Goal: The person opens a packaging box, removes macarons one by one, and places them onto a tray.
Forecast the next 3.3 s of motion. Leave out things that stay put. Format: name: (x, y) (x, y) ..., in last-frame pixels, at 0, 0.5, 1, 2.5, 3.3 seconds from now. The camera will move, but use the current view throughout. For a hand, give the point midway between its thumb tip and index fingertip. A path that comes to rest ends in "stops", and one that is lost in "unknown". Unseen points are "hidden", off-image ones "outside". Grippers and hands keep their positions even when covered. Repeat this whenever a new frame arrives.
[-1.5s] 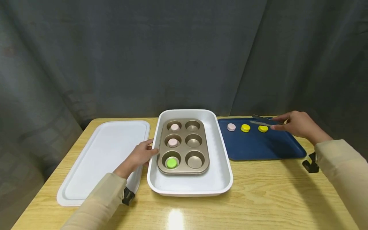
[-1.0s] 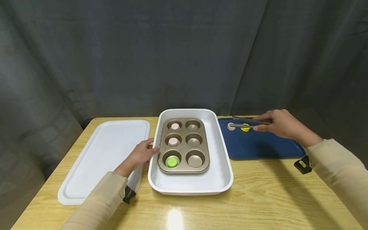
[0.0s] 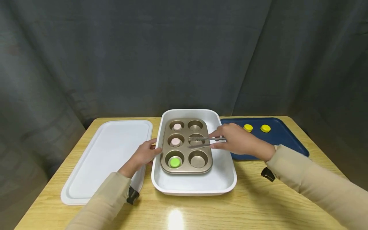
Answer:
metal tongs: (212, 142) (196, 153) (192, 154) (192, 153) (208, 142)
green macaron: (175, 163) (175, 163) (175, 162) (177, 158) (188, 147)
right hand: (212, 145) (198, 155) (194, 159) (194, 158) (207, 146)

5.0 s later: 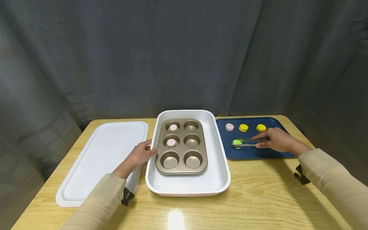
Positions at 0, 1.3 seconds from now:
metal tongs: (257, 143) (231, 129)
right hand: (258, 144) (233, 132)

